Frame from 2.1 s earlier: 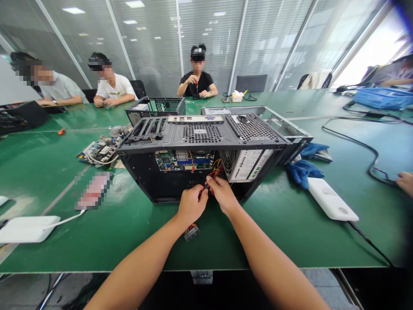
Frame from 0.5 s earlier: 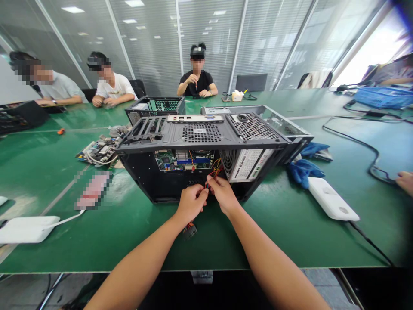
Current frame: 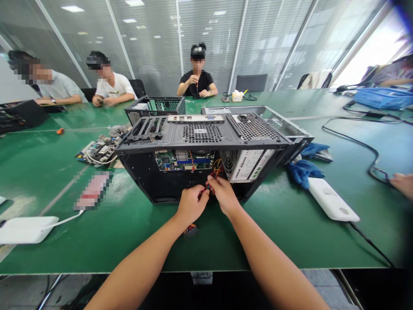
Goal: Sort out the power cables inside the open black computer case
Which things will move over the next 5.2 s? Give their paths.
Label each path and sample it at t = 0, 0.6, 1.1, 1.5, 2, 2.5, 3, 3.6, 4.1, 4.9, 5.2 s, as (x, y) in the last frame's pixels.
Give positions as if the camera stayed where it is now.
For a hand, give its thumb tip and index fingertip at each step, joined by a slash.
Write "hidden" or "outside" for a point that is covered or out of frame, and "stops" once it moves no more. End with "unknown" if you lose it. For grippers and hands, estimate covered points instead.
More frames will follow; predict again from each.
multicolored power cable bundle with connector: (208, 188) (210, 187) (211, 188) (211, 187) (211, 188) (204, 186) (203, 197) (205, 193) (205, 194) (209, 187) (212, 181)
left hand: (207, 191)/(206, 200) (209, 192)/(208, 200) (212, 194)/(210, 203) (210, 194)/(210, 202) (212, 195)/(212, 196) (205, 189)/(204, 190) (205, 191)/(206, 194) (209, 176)/(209, 187) (214, 182)/(213, 189) (216, 181)/(216, 193) (214, 185)/(214, 189)
right hand: (207, 175)/(207, 184) (212, 175)/(211, 177) (214, 177)/(214, 175) (215, 177)/(212, 175) (212, 177)/(213, 176) (204, 182)/(208, 190) (205, 181)/(209, 190) (207, 178)/(207, 186) (214, 170)/(214, 173) (212, 170)/(211, 178) (211, 171)/(210, 178)

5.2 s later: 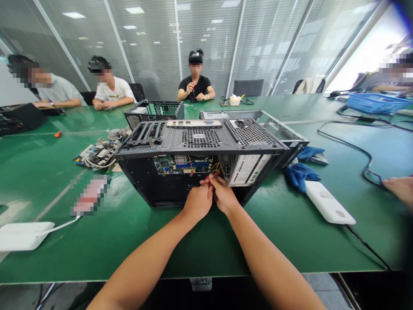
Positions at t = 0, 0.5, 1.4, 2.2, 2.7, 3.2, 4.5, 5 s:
multicolored power cable bundle with connector: (210, 185) (209, 190) (208, 188) (208, 187) (209, 189) (205, 197) (209, 190) (211, 188)
left hand: (212, 189)/(213, 192) (214, 185)/(214, 197) (211, 189)/(211, 199) (211, 189)/(212, 201) (208, 189)/(209, 196) (208, 185)/(214, 192) (215, 186)/(213, 192) (213, 188)/(214, 195)

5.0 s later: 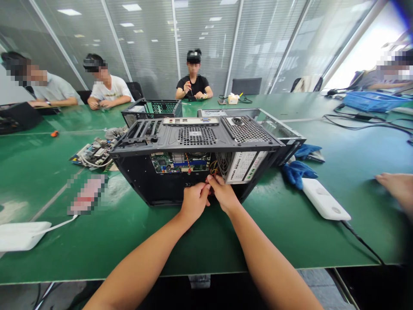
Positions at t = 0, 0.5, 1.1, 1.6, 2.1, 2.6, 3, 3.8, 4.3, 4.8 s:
multicolored power cable bundle with connector: (208, 186) (203, 198) (205, 196) (205, 198) (207, 194) (206, 194) (205, 195) (206, 189) (205, 194) (207, 188)

